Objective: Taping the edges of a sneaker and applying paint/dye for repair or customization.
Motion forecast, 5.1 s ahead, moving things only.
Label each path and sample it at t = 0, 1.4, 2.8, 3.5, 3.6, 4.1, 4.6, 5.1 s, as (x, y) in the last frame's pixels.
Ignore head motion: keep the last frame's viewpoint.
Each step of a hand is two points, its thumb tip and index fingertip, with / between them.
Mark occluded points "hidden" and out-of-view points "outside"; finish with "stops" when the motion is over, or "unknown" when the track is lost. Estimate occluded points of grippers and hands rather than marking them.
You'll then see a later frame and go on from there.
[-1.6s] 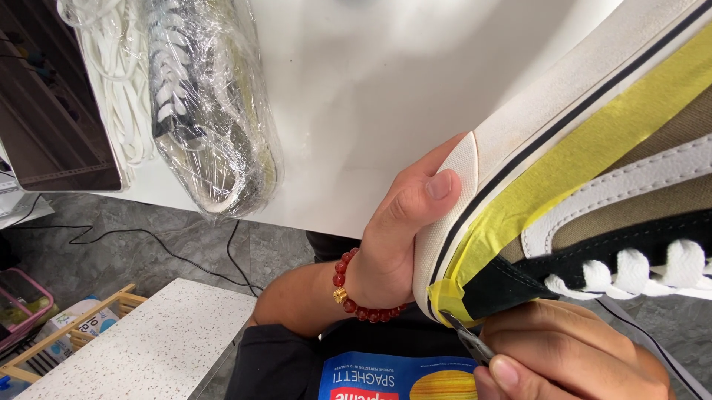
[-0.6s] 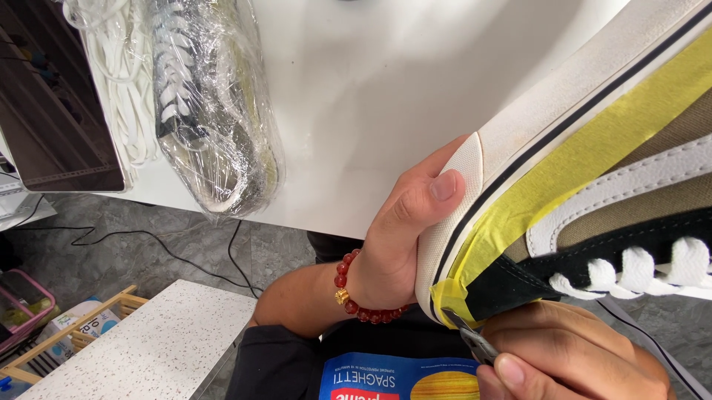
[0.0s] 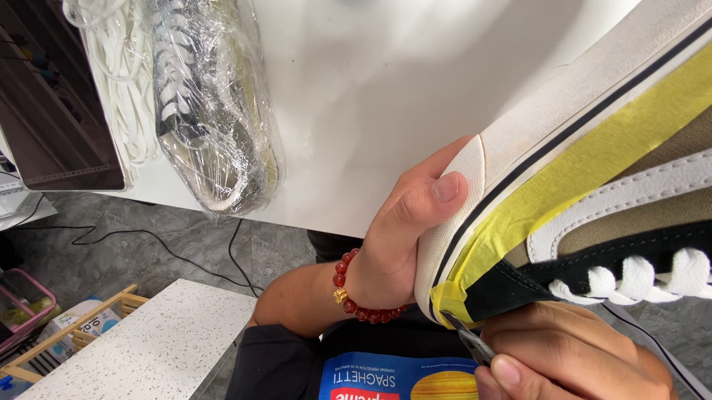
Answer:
olive and black sneaker with yellow tape: (611, 184) (605, 188) (606, 198) (609, 193) (609, 193) (610, 193) (607, 205) (607, 210)
left hand: (448, 179)/(506, 163) (455, 175)/(518, 153) (465, 173)/(531, 164) (466, 169)/(527, 176) (469, 169)/(535, 164) (470, 168)/(526, 175) (473, 174)/(534, 180) (481, 176)/(537, 181)
right hand: (477, 351)/(486, 346) (480, 361)/(487, 354) (480, 364)/(492, 356) (485, 370)/(491, 353) (485, 370)/(491, 353) (486, 365)/(489, 353) (481, 360)/(485, 352) (476, 358)/(487, 354)

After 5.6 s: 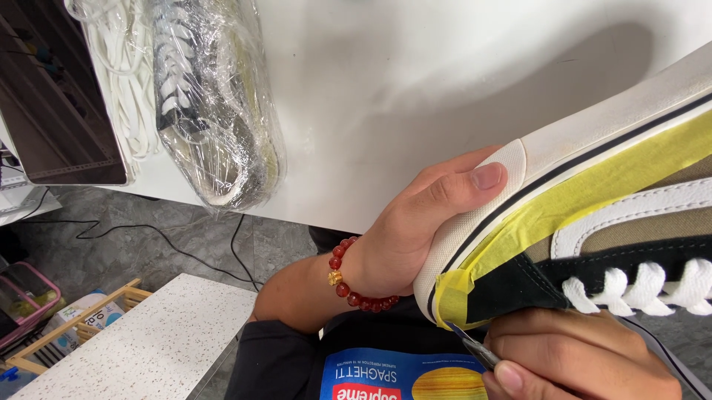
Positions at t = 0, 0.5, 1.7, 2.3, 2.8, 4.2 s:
olive and black sneaker with yellow tape: (620, 201) (615, 204) (607, 206) (605, 208) (602, 209) (597, 203)
left hand: (488, 166)/(546, 179) (492, 171)/(547, 177) (484, 168)/(530, 195) (484, 167)/(541, 187) (482, 170)/(526, 201) (477, 170)/(537, 189)
right hand: (487, 364)/(491, 351) (482, 358)/(493, 350) (481, 376)/(488, 350) (482, 375)/(492, 354) (482, 376)/(491, 356) (485, 380)/(491, 351)

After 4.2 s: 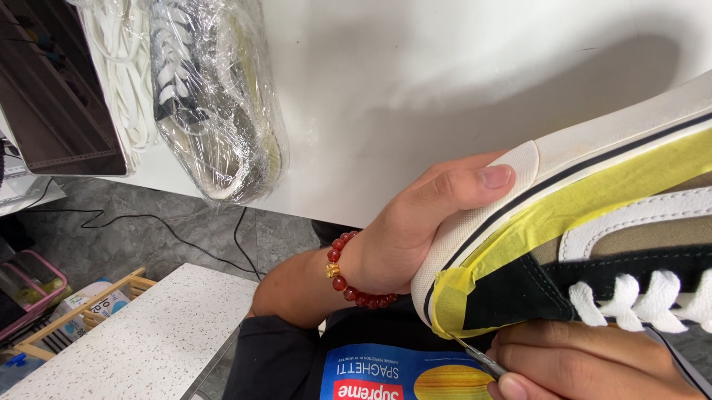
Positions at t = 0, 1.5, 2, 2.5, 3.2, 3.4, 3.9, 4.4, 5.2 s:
olive and black sneaker with yellow tape: (623, 206) (624, 212) (624, 210) (623, 211) (625, 216) (621, 209) (619, 204) (617, 205) (621, 220)
left hand: (495, 167)/(557, 189) (494, 165)/(536, 211) (494, 166)/(534, 213) (493, 166)/(531, 214) (491, 169)/(535, 214) (490, 166)/(535, 212) (485, 164)/(524, 208) (486, 162)/(529, 208) (493, 171)/(544, 210)

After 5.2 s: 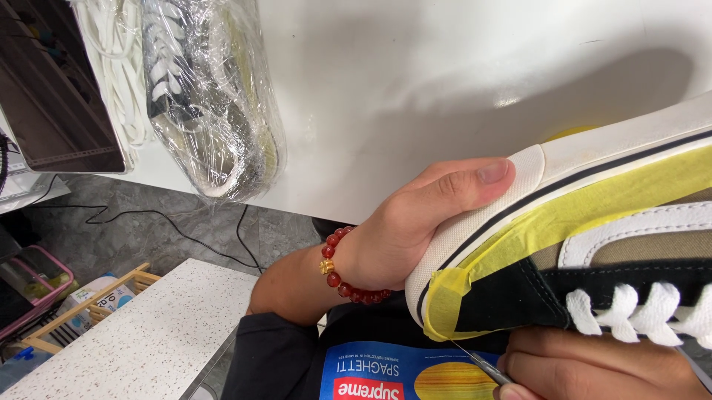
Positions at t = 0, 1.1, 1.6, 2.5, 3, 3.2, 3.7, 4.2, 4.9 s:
olive and black sneaker with yellow tape: (623, 213) (265, 142) (263, 115) (281, 134) (293, 146) (292, 143) (287, 143) (279, 153) (257, 186)
gray craft knife: (484, 366) (644, 392) (649, 373) (642, 312) (623, 315) (624, 316) (609, 310) stops
left hand: (492, 165)/(545, 205) (391, 181)/(471, 148) (395, 182)/(474, 156) (366, 121)/(459, 92) (379, 145)/(479, 100) (367, 139)/(473, 95) (367, 135)/(478, 95) (362, 155)/(471, 106) (443, 146)/(512, 179)
right hand: (493, 391)/(507, 358) (605, 340)/(646, 321) (596, 337)/(647, 319) (595, 286)/(651, 269) (575, 293)/(646, 286) (577, 296)/(645, 291) (571, 301)/(623, 290) (562, 304)/(620, 298) (565, 304)/(617, 298)

